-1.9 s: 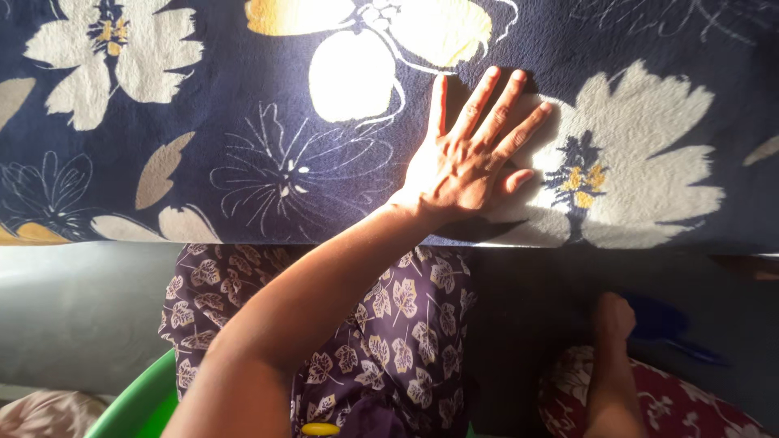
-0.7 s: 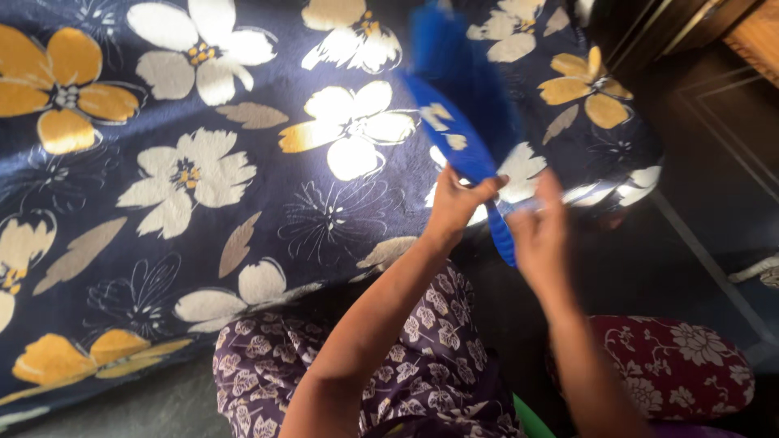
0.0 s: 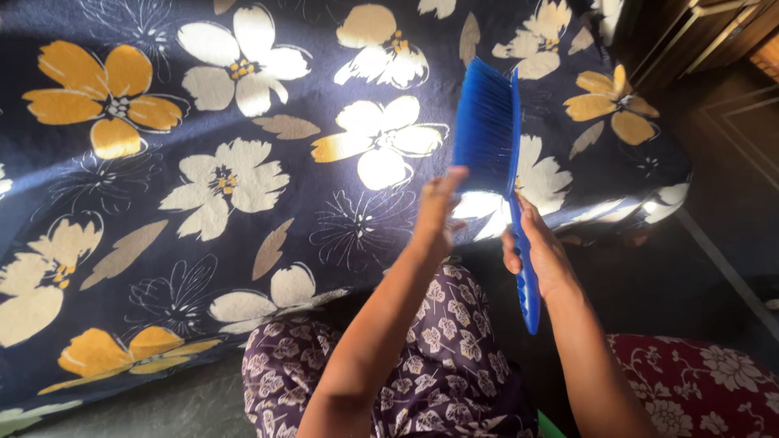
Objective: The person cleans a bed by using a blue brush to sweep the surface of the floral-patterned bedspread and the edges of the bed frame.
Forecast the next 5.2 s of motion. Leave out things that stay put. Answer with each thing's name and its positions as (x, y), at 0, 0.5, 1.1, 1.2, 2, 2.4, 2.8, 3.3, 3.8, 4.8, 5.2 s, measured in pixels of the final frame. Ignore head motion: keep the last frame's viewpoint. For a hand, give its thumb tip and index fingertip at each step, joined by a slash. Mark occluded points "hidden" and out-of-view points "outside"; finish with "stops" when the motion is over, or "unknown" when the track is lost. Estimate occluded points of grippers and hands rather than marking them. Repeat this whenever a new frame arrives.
blue hand brush: (503, 170) (501, 185) (560, 157) (450, 174) (492, 141) (435, 133) (405, 111) (388, 86) (450, 77) (496, 74) (511, 113)
left hand: (460, 176)/(441, 179) (396, 179)/(380, 158) (393, 192)/(373, 172) (395, 185)/(375, 165) (391, 188)/(376, 163) (409, 170)/(396, 144) (424, 153)/(401, 131) (425, 151)/(402, 125) (427, 136)/(406, 106) (427, 126)/(406, 99) (425, 133)/(407, 107)
right hand: (521, 215)/(512, 195) (505, 237)/(506, 213) (551, 225)/(565, 188) (494, 235)/(495, 201) (518, 185)/(511, 156) (483, 167)/(471, 143) (458, 146)/(448, 118) (439, 121)/(428, 97) (496, 113)/(492, 87) (536, 107)/(532, 82) (560, 149)/(557, 123)

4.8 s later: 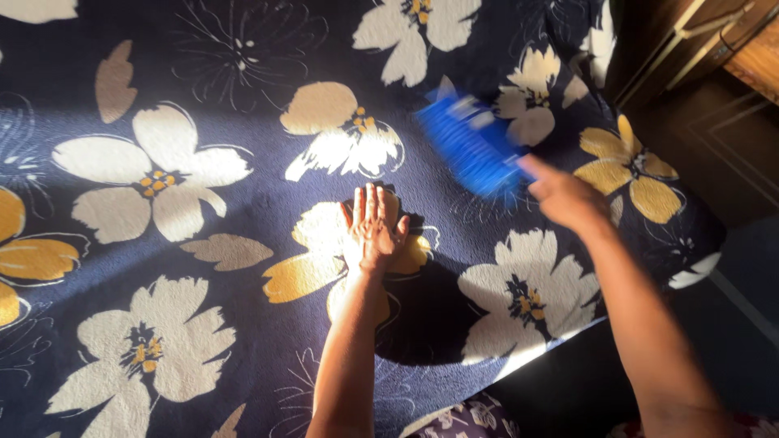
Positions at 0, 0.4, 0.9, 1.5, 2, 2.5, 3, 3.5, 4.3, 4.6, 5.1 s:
blue hand brush: (484, 152) (512, 205) (546, 225) (692, 229) (656, 183) (680, 169) (745, 161) (680, 136) (712, 116) (613, 94) (638, 74)
left hand: (407, 219)/(376, 187) (404, 225)/(378, 195) (482, 253)/(461, 216) (492, 266)/(477, 228) (533, 256)/(513, 215) (551, 246)/(536, 207) (555, 236)/(529, 198) (597, 210)/(568, 170) (597, 200)/(571, 162) stops
right hand: (539, 189)/(530, 158) (581, 249)/(571, 216) (607, 291)/(597, 252) (710, 293)/(711, 260) (694, 249)/(698, 219) (740, 223)/(742, 195) (755, 200)/(759, 173) (735, 184)/(732, 159) (720, 148)/(720, 124) (675, 128)/(664, 99) (676, 108)/(657, 82)

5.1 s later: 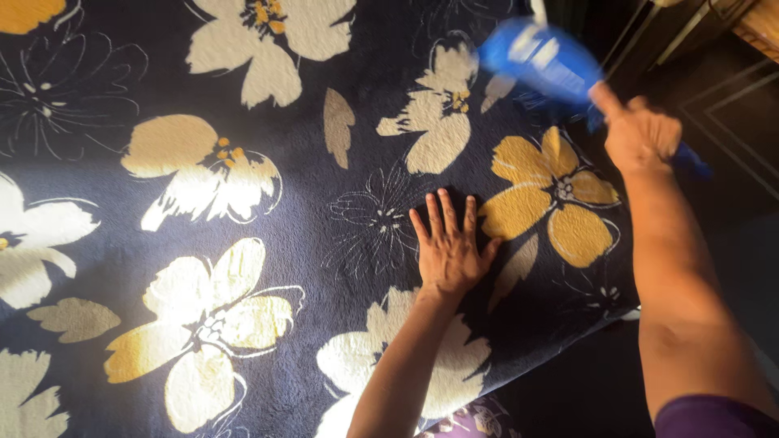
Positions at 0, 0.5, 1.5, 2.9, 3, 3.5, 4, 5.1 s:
blue hand brush: (562, 73) (580, 57) (574, 82) (640, 137) (658, 132) (639, 230) (709, 326) (662, 309)
left hand: (500, 239)/(468, 194) (499, 240)/(468, 196) (497, 238)/(468, 194) (498, 236)/(470, 193) (498, 236)/(470, 195) (527, 311)/(508, 255) (515, 375)/(506, 299) (467, 319)/(449, 274)
right hand: (610, 115)/(586, 83) (606, 117)/(602, 83) (617, 147)/(623, 124) (653, 180)/(655, 155) (676, 194)/(682, 166) (728, 311)/(723, 273) (723, 398)/(740, 369) (699, 403)/(705, 394)

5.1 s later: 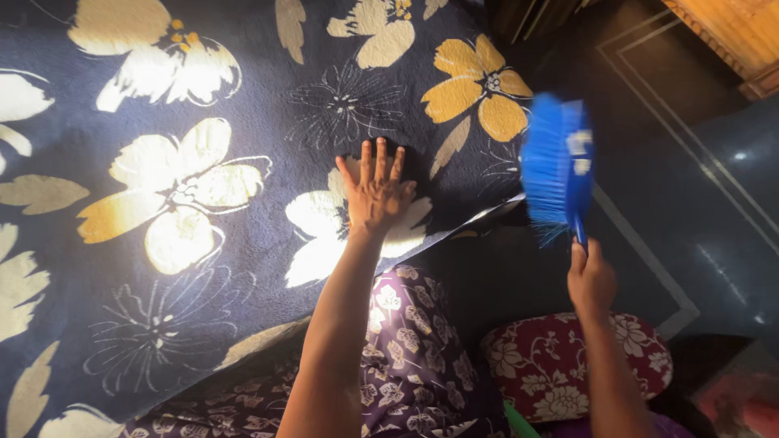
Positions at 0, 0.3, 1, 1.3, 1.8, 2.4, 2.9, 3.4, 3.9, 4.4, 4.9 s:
blue hand brush: (565, 183) (590, 135) (479, 68) (344, 19) outside (436, 20) (512, 5) (305, 96) (326, 39) (285, 54) (319, 101)
left hand: (415, 186)/(400, 149) (396, 166)/(374, 129) (371, 155)/(348, 121) (368, 154)/(342, 114) (363, 128)/(344, 94) (362, 120)/(342, 91) (359, 122)/(340, 94) (277, 156)/(237, 128) (275, 168)/(242, 139) (234, 194)/(193, 168) (233, 195)/(187, 167)
right hand: (586, 247)/(591, 243) (597, 206)/(605, 191) (514, 99)/(515, 81) (412, 61)/(413, 47) (423, 18)/(433, 15) (489, 41)/(497, 33) (523, 49)/(527, 48) (366, 123)/(352, 90) (371, 117)/(372, 71) (306, 118)/(300, 75) (363, 148)/(358, 114)

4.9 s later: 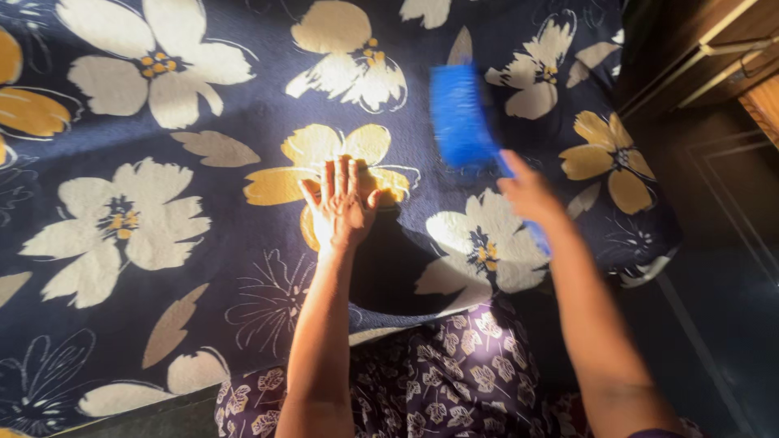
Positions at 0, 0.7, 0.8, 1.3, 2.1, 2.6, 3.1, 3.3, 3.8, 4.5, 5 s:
blue hand brush: (472, 131) (560, 154) (616, 156) (528, 113) (675, 147) (712, 227) (707, 236) (522, 247) (414, 260) (360, 194) (337, 101)
left hand: (380, 193)/(349, 158) (427, 210)/(399, 174) (427, 209)/(400, 175) (424, 214)/(398, 179) (423, 213)/(397, 178) (421, 213)/(395, 180) (420, 216)/(397, 182) (408, 227)/(399, 190) (371, 248)/(353, 219) (349, 255)/(336, 244) (302, 156)/(296, 151)
right hand: (501, 183)/(503, 151) (586, 208)/(590, 176) (626, 199)/(639, 172) (557, 152)/(557, 126) (676, 203)/(695, 185) (716, 279)/(731, 267) (682, 319)/(706, 300) (560, 335)/(567, 308) (475, 332)/(470, 285) (388, 195)/(392, 175) (394, 189)/(392, 163)

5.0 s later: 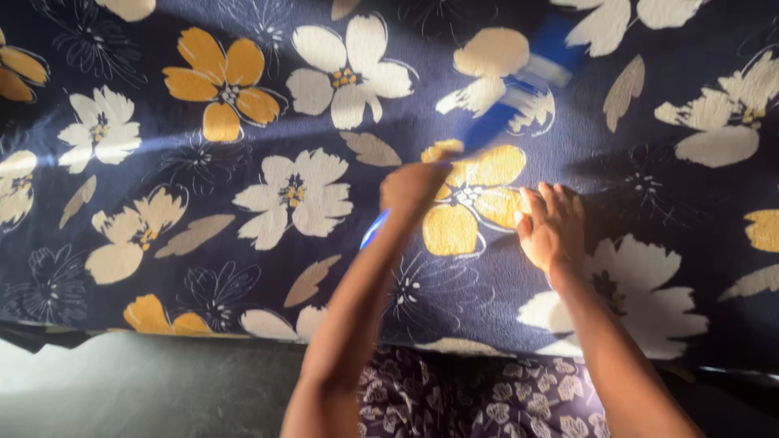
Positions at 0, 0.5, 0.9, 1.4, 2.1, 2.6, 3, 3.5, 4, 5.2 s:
blue hand brush: (487, 124) (379, 85) (592, 91) (295, 124) (250, 113) (293, 104) (425, 94) (226, 95) (396, 106) (314, 126)
left hand: (443, 169)/(438, 163) (361, 113)/(354, 118) (523, 101)/(525, 100) (284, 158)/(278, 157) (255, 172)/(260, 159) (278, 147)/(276, 145) (373, 123)/(368, 133) (230, 124)/(221, 128) (359, 113)/(366, 112) (288, 156)/(289, 152)

